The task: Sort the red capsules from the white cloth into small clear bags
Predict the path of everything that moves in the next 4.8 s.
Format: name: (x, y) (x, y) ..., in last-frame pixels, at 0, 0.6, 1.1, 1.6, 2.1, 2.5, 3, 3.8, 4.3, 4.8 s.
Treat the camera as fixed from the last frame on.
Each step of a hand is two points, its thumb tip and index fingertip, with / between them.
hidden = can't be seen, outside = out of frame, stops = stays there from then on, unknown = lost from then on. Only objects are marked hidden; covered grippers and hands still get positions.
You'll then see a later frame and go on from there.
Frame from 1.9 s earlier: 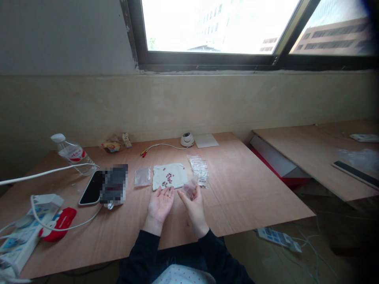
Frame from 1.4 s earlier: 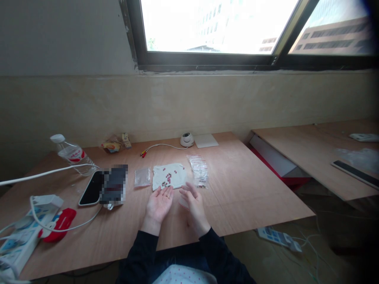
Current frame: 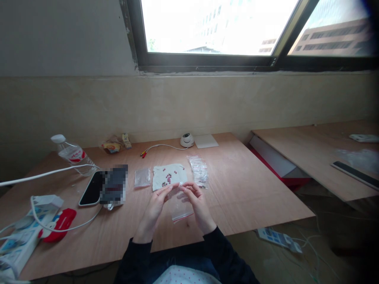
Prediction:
small clear zip bag: (180, 205) (176, 203) (169, 194) (176, 192) (177, 189) (174, 188) stops
left hand: (173, 188)/(179, 185) (171, 186)/(177, 182) (164, 184)/(163, 176) (172, 189)/(171, 192) (174, 189)/(174, 193) (170, 187)/(171, 191) (170, 189)/(170, 194) (174, 191)/(175, 193) (174, 191)/(175, 194) (171, 191)/(172, 190)
right hand: (184, 188)/(183, 188) (177, 193)/(172, 198) (175, 196)/(171, 202) (180, 190)/(177, 188) (180, 190)/(185, 178) (181, 188)/(181, 191) (183, 188)/(183, 190) (180, 190)/(178, 193) (180, 191)/(178, 193) (182, 190)/(181, 192)

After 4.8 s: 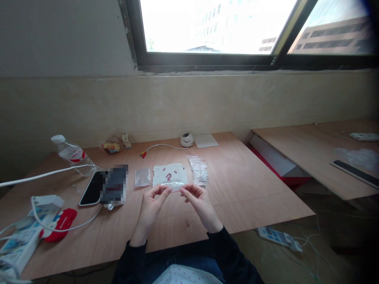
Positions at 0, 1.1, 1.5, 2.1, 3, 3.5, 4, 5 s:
small clear zip bag: (174, 187) (172, 189) (171, 190) (168, 189) (157, 188) (144, 178) stops
left hand: (171, 190)/(172, 190) (176, 193)/(177, 193) (177, 193)/(177, 192) (175, 192)/(176, 196) (158, 189)/(158, 185) (141, 179)/(136, 174) (141, 190)/(141, 185) (141, 187)/(143, 179)
right hand: (181, 190)/(181, 191) (180, 191)/(179, 193) (180, 191)/(178, 192) (180, 189)/(178, 193) (163, 187)/(165, 191) (152, 178)/(151, 180) (150, 183)/(150, 178) (149, 183)/(147, 176)

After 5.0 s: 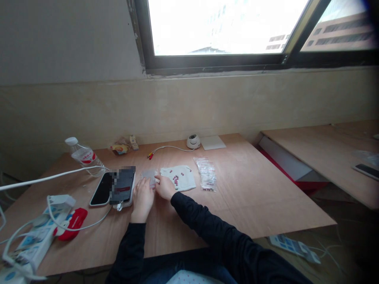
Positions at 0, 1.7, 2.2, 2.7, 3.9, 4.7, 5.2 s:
small clear zip bag: hidden hidden (205, 173) (208, 176) (191, 187) (187, 184) (185, 186)
right hand: (157, 184)/(154, 178) (153, 171)/(151, 166) (206, 178)/(204, 169) (210, 179)/(210, 177) (190, 188)/(187, 199) (186, 185)/(185, 198) (184, 189)/(185, 200)

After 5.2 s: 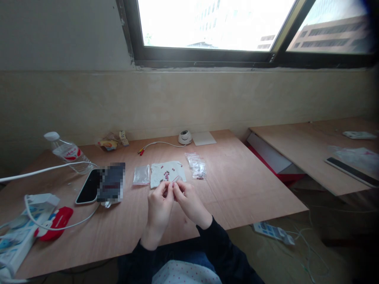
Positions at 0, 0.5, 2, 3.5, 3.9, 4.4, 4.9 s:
small clear zip bag: (174, 181) (174, 181) (167, 181) (183, 187) (189, 185) stops
handful of red capsules: hidden hidden (166, 176) (162, 197) (158, 195) (159, 189) (162, 183)
left hand: (173, 186)/(176, 187) (173, 186)/(176, 186) (167, 188)/(170, 175) (165, 190)/(166, 180) (160, 189)/(161, 182) (159, 189)/(160, 182) (155, 184)/(159, 181)
right hand: (173, 184)/(173, 195) (174, 184)/(175, 196) (173, 183)/(169, 186) (174, 186)/(191, 171) (179, 183)/(193, 172) (179, 183)/(194, 172) (184, 181)/(190, 174)

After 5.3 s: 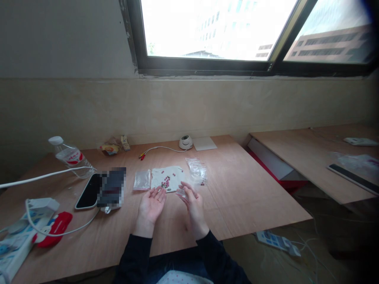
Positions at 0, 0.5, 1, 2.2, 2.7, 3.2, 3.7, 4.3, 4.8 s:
small clear zip bag: (184, 195) (172, 207) (171, 201) (167, 192) (176, 179) (173, 187) stops
left hand: (156, 190)/(161, 184) (166, 187)/(176, 184) (166, 187)/(175, 183) (157, 181)/(165, 174) (173, 191)/(174, 193) (169, 189)/(168, 191) (169, 190)/(169, 191) (172, 190)/(172, 192) (172, 189)/(172, 193)
right hand: (185, 186)/(182, 183) (169, 202)/(166, 197) (183, 186)/(176, 183) (174, 199)/(170, 207) (181, 189)/(175, 189) (183, 187)/(182, 189) (183, 187)/(182, 190) (181, 190)/(180, 192) (179, 191)/(177, 193)

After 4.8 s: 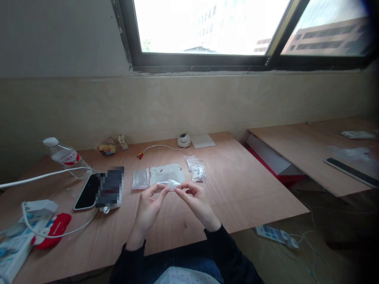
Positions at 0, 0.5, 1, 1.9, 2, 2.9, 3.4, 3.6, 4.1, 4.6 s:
small clear zip bag: (169, 183) (171, 183) (171, 185) (173, 183) (173, 183) (172, 182) (171, 184) (170, 184) (153, 184) (140, 180)
left hand: (169, 188)/(170, 191) (173, 191)/(172, 191) (172, 189)/(172, 189) (169, 189)/(170, 191) (169, 189)/(170, 190) (172, 190)/(173, 191) (169, 190)/(171, 188) (168, 190)/(170, 188) (153, 190)/(149, 179) (137, 183)/(134, 177)
right hand: (176, 190)/(175, 191) (178, 188)/(175, 190) (178, 189)/(176, 191) (179, 188)/(177, 188) (179, 188)/(178, 188) (178, 190)/(176, 190) (178, 188)/(175, 190) (177, 188)/(173, 188) (162, 186)/(162, 181) (148, 182)/(145, 178)

